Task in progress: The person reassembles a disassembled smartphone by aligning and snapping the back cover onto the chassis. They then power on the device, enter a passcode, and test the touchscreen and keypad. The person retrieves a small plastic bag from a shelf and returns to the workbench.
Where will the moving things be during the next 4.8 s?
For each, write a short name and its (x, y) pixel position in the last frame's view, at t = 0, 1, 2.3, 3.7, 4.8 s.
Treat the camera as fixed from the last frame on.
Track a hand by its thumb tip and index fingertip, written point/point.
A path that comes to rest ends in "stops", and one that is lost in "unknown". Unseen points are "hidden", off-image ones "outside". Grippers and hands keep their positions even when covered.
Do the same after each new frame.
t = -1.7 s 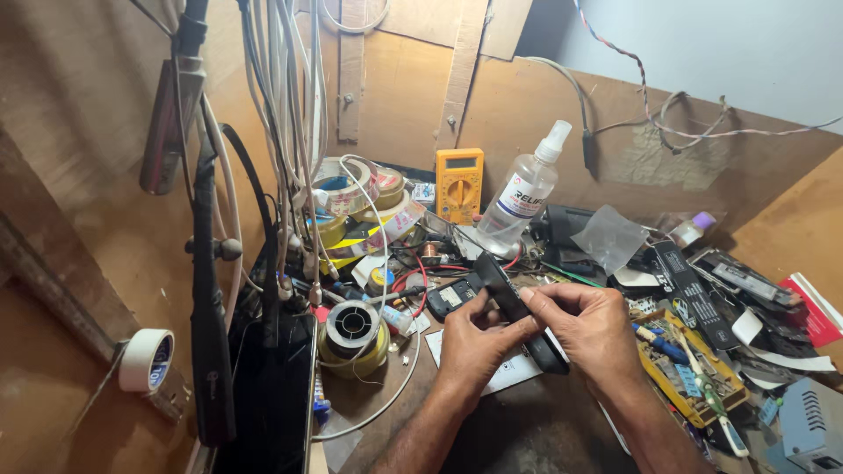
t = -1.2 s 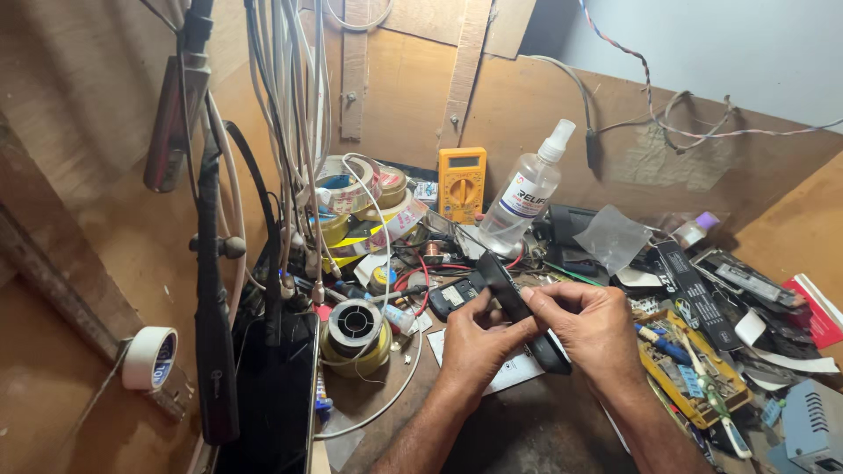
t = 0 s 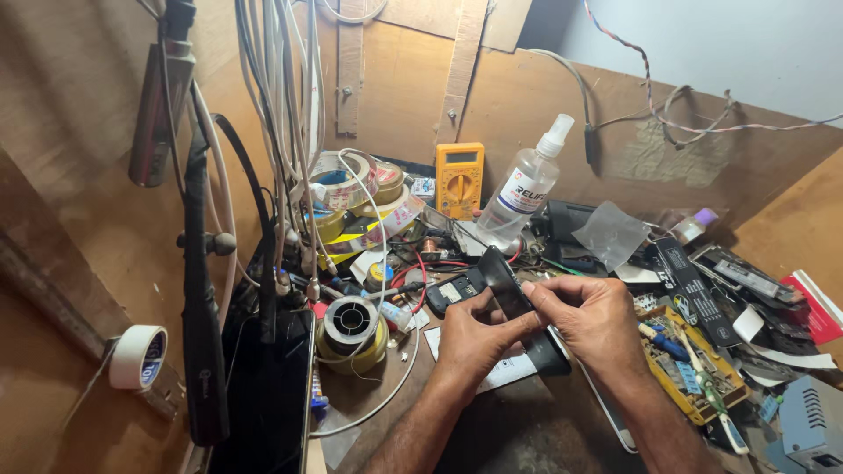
left hand: (539, 316)/(525, 302) (540, 316)/(526, 301) (521, 291)/(523, 292) (500, 296)/(509, 288) (500, 293)/(513, 282)
right hand: (528, 289)/(525, 291) (530, 288)/(529, 291) (562, 327)/(552, 312) (576, 337)/(548, 327) (570, 340)/(547, 326)

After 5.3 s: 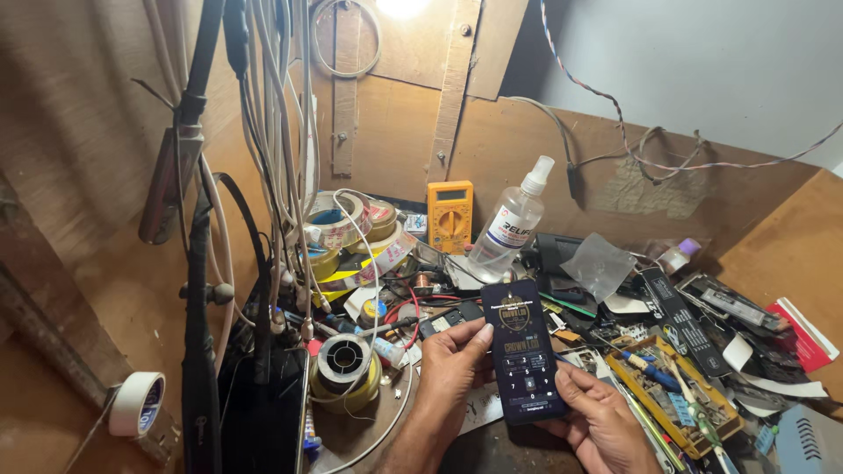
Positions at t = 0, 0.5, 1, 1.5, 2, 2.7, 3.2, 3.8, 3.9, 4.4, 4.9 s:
left hand: (489, 327)/(504, 322) (489, 329)/(503, 328) (487, 330)/(502, 328) (484, 329)/(500, 325) (487, 329)/(501, 323) (484, 328)/(462, 292) (477, 333)/(458, 304) (477, 332)/(456, 310) stops
right hand: (564, 377)/(541, 362) (565, 376)/(540, 364) (570, 375)/(542, 365) (560, 400)/(546, 365) (549, 429)/(542, 361) (555, 417)/(546, 368) (565, 401)/(550, 369) (554, 405)/(550, 363) (551, 408)/(549, 362) (568, 392)/(554, 366) (578, 387)/(558, 365)

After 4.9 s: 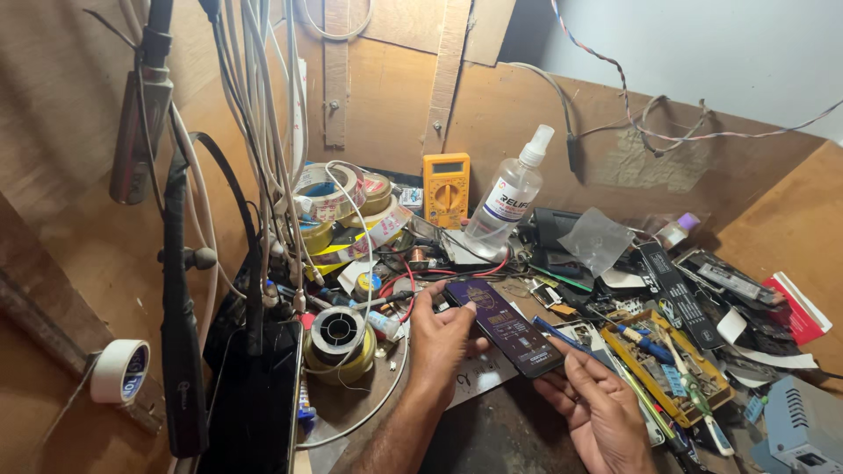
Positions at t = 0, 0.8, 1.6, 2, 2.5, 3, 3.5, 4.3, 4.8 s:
left hand: (470, 304)/(448, 284) (463, 290)/(459, 270) (469, 300)/(467, 273) (470, 299)/(456, 269) (482, 295)/(461, 259) (483, 296)/(467, 266) (480, 289)/(465, 260) (452, 275)/(482, 265) (479, 279)/(482, 262)
right hand: (573, 362)/(554, 341) (557, 377)/(553, 338) (558, 371)/(551, 344) (556, 373)/(550, 342) (544, 383)/(547, 345) (547, 386)/(550, 350) (545, 380)/(549, 345) (550, 378)/(544, 348) (537, 376)/(540, 338)

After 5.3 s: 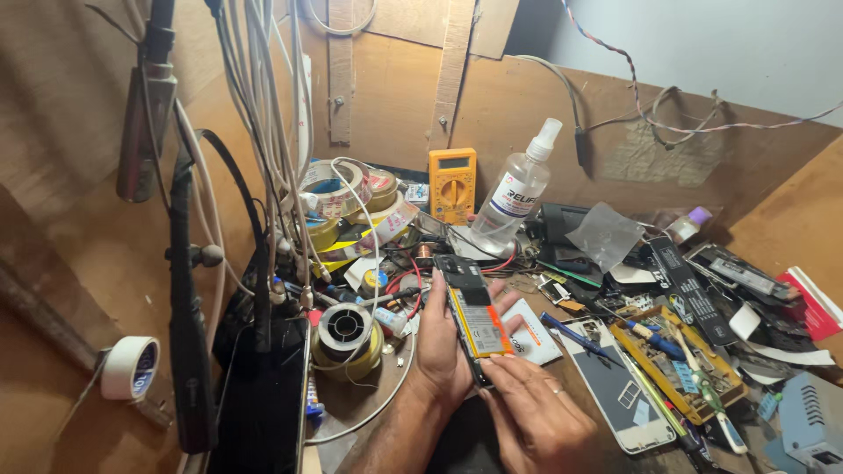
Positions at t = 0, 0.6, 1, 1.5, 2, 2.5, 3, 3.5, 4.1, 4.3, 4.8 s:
black smartphone chassis: (476, 320) (482, 324) (471, 346) (463, 344) (465, 350) (466, 352) (466, 353) (469, 352) stops
white phone back cover: (616, 384) (616, 384) (616, 384) (616, 384) (616, 384) (616, 384) (626, 384) (613, 378) (628, 368) (621, 366) (634, 361)
blue pry tool: (580, 340) (580, 340) (580, 340) (566, 329) (662, 317) (688, 331) stops
SIM card tray: (628, 394) (628, 394) (628, 394) (628, 394) (628, 394) (628, 394) (628, 394) (581, 386) (621, 400) (590, 383) (590, 383)
small pale blue card: (641, 412) (641, 412) (641, 412) (641, 412) (641, 412) (641, 412) (641, 412) (641, 397) (621, 403) (614, 406) (614, 406)
left hand: (431, 277)/(490, 278) (476, 293)/(490, 295) (481, 329)/(469, 315) (472, 329)/(464, 320) (472, 330)/(466, 322) (472, 334)/(464, 326) (474, 332)/(469, 325) (477, 334)/(468, 326) (477, 331)/(470, 325) stops
right hand: (492, 392)/(494, 361) (613, 401)/(622, 384) (657, 398)/(663, 389) (574, 345)/(587, 341) (677, 331)/(689, 336) (665, 370)/(675, 372) (605, 420)/(665, 416) (637, 400)/(645, 397) (654, 407)/(650, 371) (634, 408)/(637, 385) (655, 394)/(660, 379)

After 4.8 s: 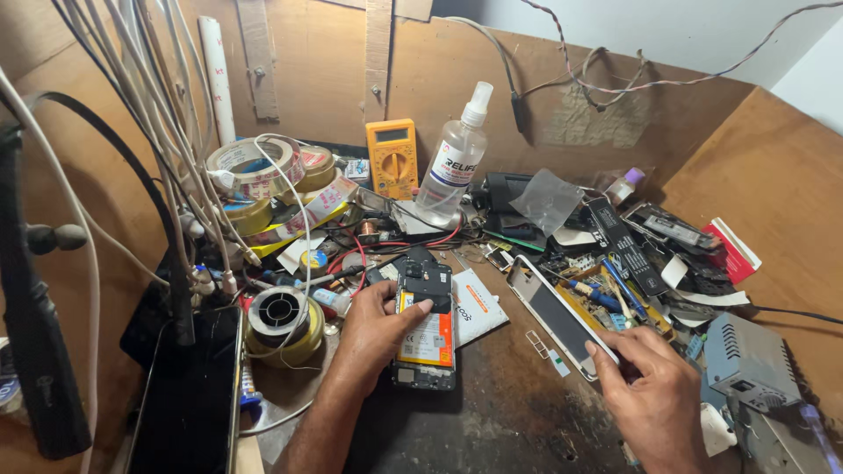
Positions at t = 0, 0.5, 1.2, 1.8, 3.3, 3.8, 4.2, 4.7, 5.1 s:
black smartphone chassis: (425, 327) (425, 325) (444, 327) (444, 340) (445, 323) (447, 320) (446, 343) stops
white phone back cover: (561, 317) (576, 311) (515, 325) (496, 329) (503, 315) (522, 306) (479, 306) (466, 305) (468, 307)
black adhesive scrap: hidden hidden hidden hidden hidden (559, 336) (518, 329) stops
left hand: (428, 305)/(424, 296) (428, 304)/(423, 296) (445, 280)/(452, 295) (453, 301)/(448, 317) (437, 282)/(453, 294) (436, 281)/(452, 273) (462, 302)/(460, 316) (458, 303)/(456, 314) (458, 305)/(453, 318)
right hand: (595, 348)/(599, 334) (612, 343)/(616, 334) (557, 350)/(553, 344) (540, 357)/(530, 346) (558, 352)/(508, 341) (511, 362)/(610, 294) (481, 362)/(554, 289) (507, 330)/(520, 332) (523, 315)/(534, 324)

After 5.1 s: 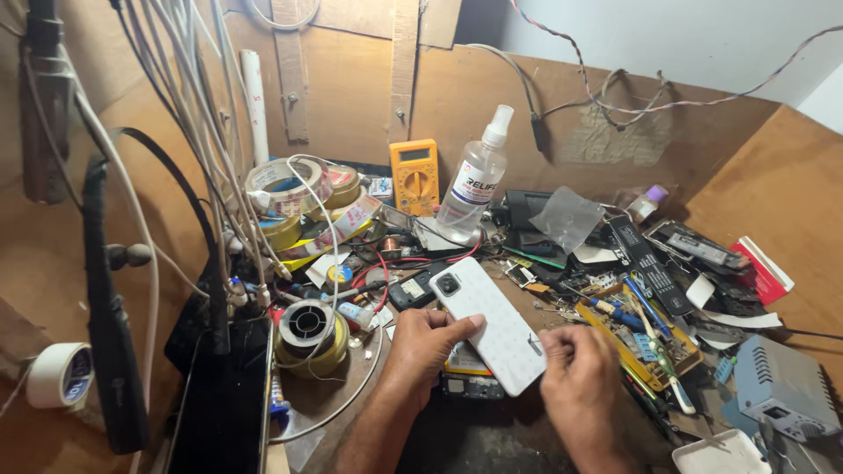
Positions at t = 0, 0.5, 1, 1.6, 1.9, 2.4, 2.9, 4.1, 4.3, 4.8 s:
black smartphone chassis: (466, 363) (466, 362) (467, 359) (470, 336) (472, 317) (468, 301) (461, 308) stops
white phone back cover: (489, 325) (490, 323) (494, 316) (574, 285) (594, 297) (555, 290) (483, 295) (476, 302) stops
left hand: (478, 322)/(473, 335) (476, 319)/(476, 330) (474, 312)/(478, 327) (449, 279)/(466, 285) (446, 284)/(465, 283) (428, 264)/(473, 266) stops
right hand: (545, 334)/(555, 343) (586, 323)/(603, 324) (506, 366)/(542, 291) (601, 313)/(561, 303) (651, 312)/(577, 301) (586, 314)/(552, 309) (476, 326)/(495, 285) (467, 337)/(481, 292) (481, 342)/(488, 301) (494, 362)/(483, 322)

